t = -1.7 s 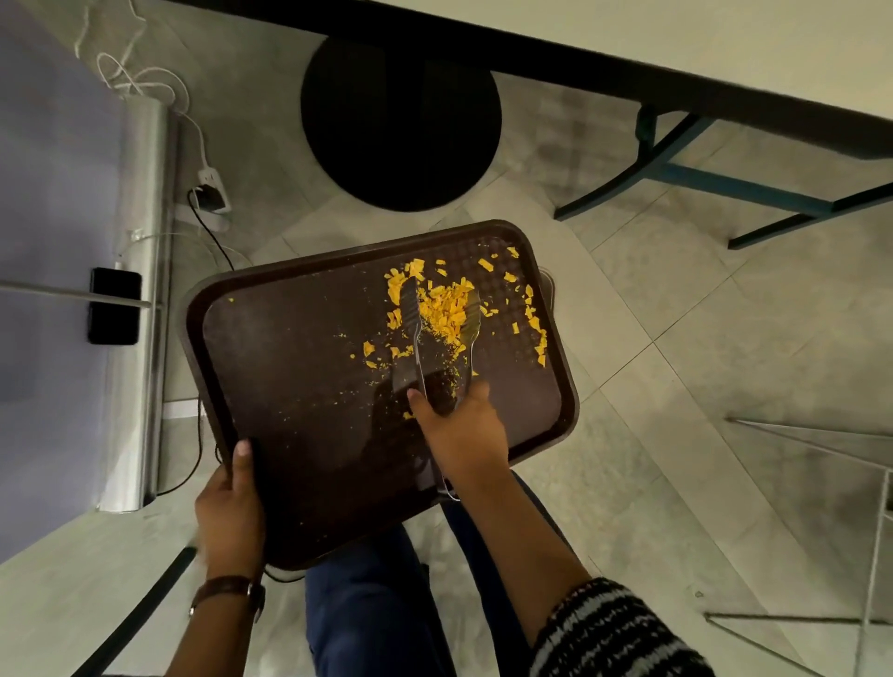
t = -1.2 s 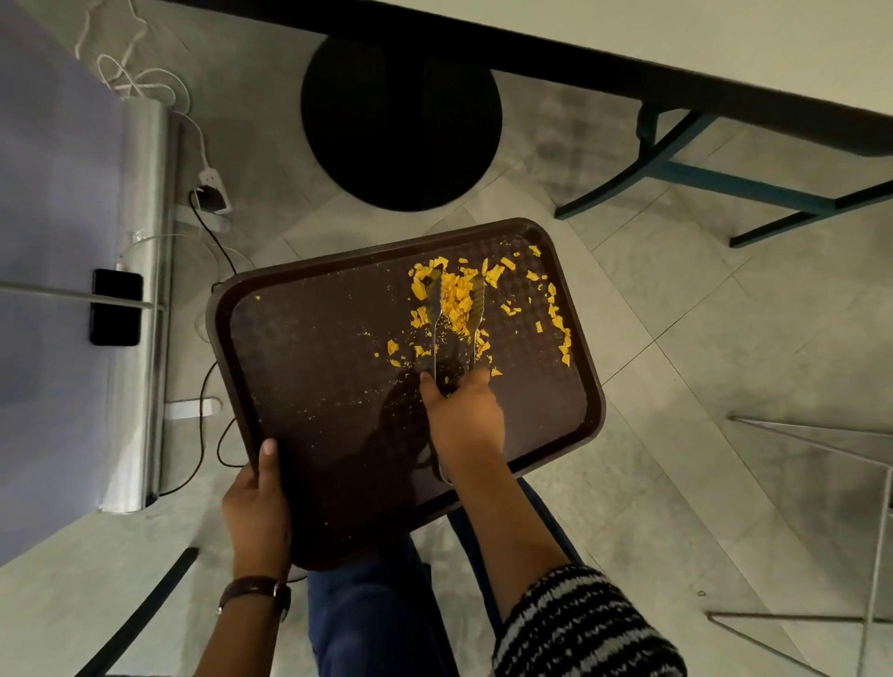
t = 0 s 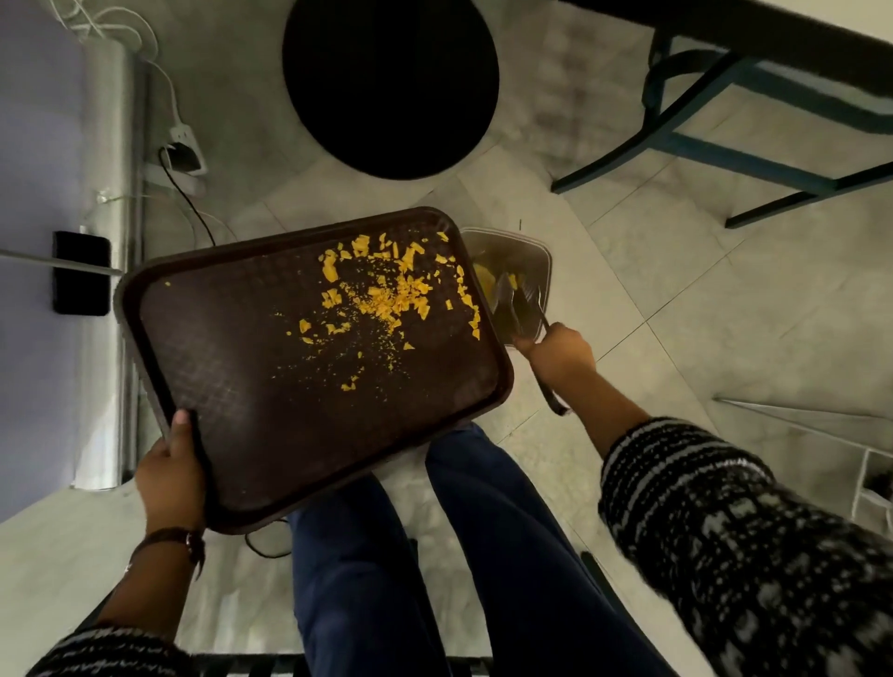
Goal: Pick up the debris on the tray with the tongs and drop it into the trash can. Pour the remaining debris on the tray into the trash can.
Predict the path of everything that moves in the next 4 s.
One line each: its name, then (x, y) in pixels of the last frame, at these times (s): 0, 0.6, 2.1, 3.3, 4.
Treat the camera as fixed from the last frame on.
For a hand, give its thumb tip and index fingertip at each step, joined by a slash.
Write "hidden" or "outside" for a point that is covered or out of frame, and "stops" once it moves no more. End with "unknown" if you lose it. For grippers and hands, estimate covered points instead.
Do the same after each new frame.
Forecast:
brown plastic tray: (315, 363) (318, 373) (349, 406) (451, 352) (478, 351)
metal tongs: (533, 342) (562, 331) outside stops
yellow food crumbs: (391, 295) (399, 294) (456, 291) (521, 280) (537, 286)
left hand: (182, 409)/(211, 446) (150, 429)/(183, 462) (6, 531)/(92, 562) (371, 372)/(364, 369) (424, 373)/(381, 322)
right hand: (513, 330)/(542, 342) (541, 364)/(584, 322) (630, 440)/(636, 426) (525, 416)/(545, 412) (550, 408)/(548, 396)

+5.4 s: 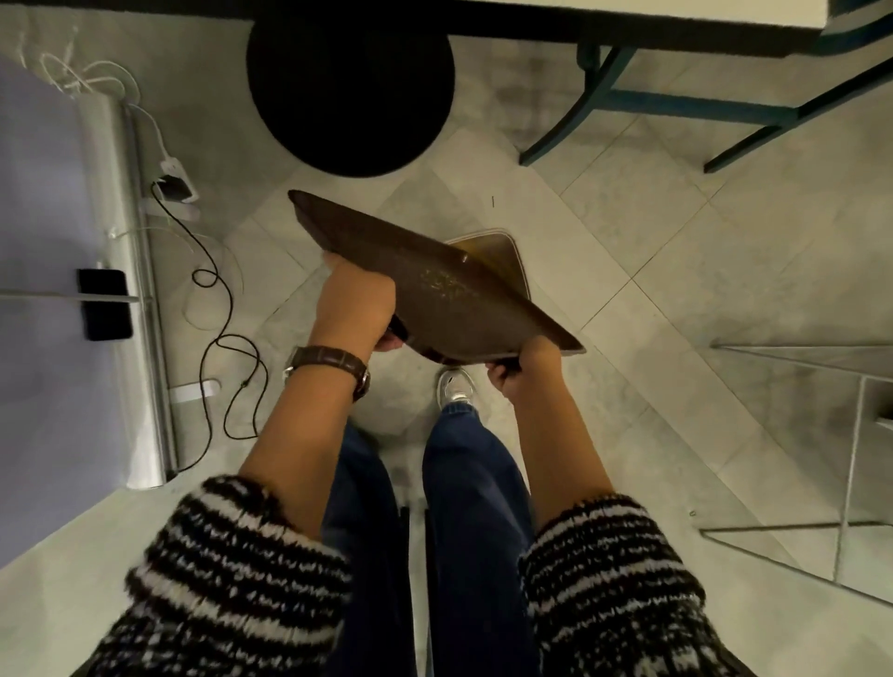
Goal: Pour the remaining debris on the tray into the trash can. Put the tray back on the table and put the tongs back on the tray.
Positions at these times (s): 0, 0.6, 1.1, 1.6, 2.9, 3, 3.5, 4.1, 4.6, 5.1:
brown plastic tray: (438, 290) (447, 280) (429, 347) (356, 249) outside outside outside outside outside outside
left hand: (380, 276)/(350, 253) (394, 245)/(375, 222) (223, 365)/(225, 365) unknown
right hand: (510, 343)/(498, 345) (497, 333)/(479, 337) (685, 353)/(746, 349) outside unknown

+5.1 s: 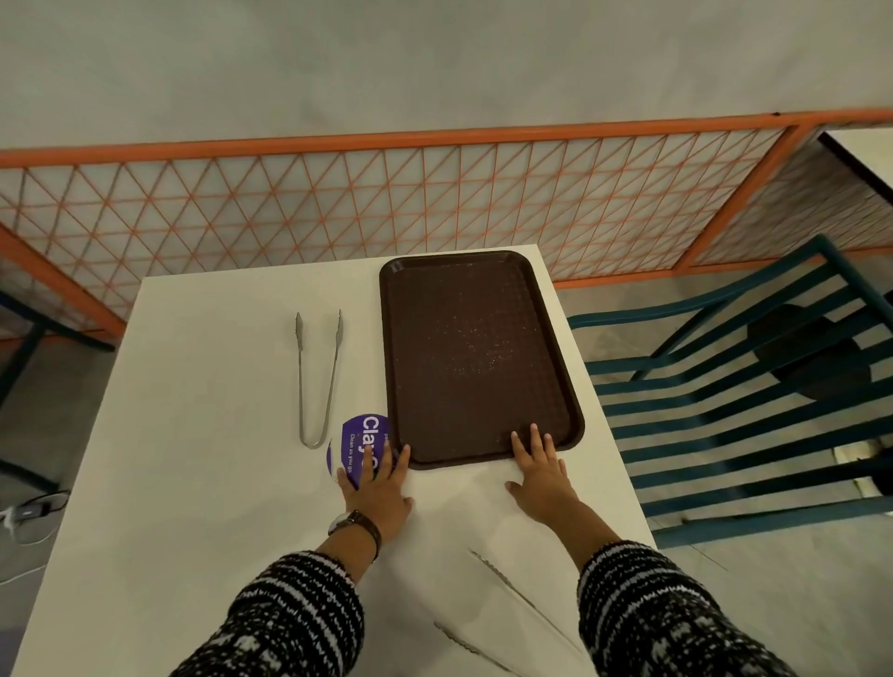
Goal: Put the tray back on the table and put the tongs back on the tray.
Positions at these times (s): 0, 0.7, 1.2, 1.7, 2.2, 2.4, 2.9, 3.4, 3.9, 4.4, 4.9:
metal tongs: (516, 628) (516, 628) (516, 628) (516, 628) (515, 638) (500, 611) (478, 366) stops
left hand: (412, 492)/(404, 442) (410, 493)/(402, 444) (414, 493)/(404, 445) (392, 539)/(402, 515) (376, 562)/(390, 545) (364, 553)/(378, 535) (344, 511)/(355, 500) (337, 521)/(352, 511) (348, 523)/(363, 514) (341, 519)/(357, 506) (347, 418)/(283, 395)
right hand: (506, 478)/(517, 429) (509, 479)/(517, 431) (510, 480)/(524, 428) (497, 615)/(512, 578) outside/(540, 609) (509, 671)/(522, 589) (473, 392)/(501, 355) (475, 396)/(506, 365) (458, 400)/(502, 382) (456, 391)/(508, 375) (460, 472)/(468, 446)

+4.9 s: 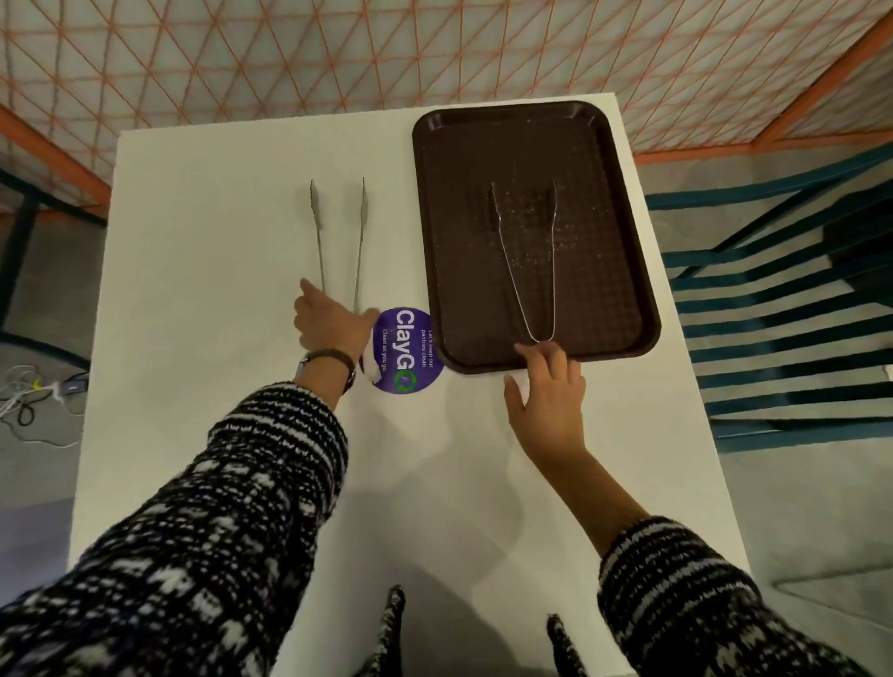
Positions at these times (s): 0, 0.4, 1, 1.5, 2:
metal tongs: (530, 262) (530, 262) (530, 262) (533, 260) (575, 262)
metal tongs: (339, 258) (345, 251) (451, 184) (464, 196) (475, 230)
left hand: (378, 311)/(303, 282) (366, 293)/(329, 278) (466, 229)/(437, 211) (482, 243)/(445, 220) (500, 275)/(462, 254)
right hand: (510, 376)/(520, 348) (557, 382)/(571, 354) (581, 387)/(595, 359) (506, 311)/(559, 270) (566, 305)/(601, 271)

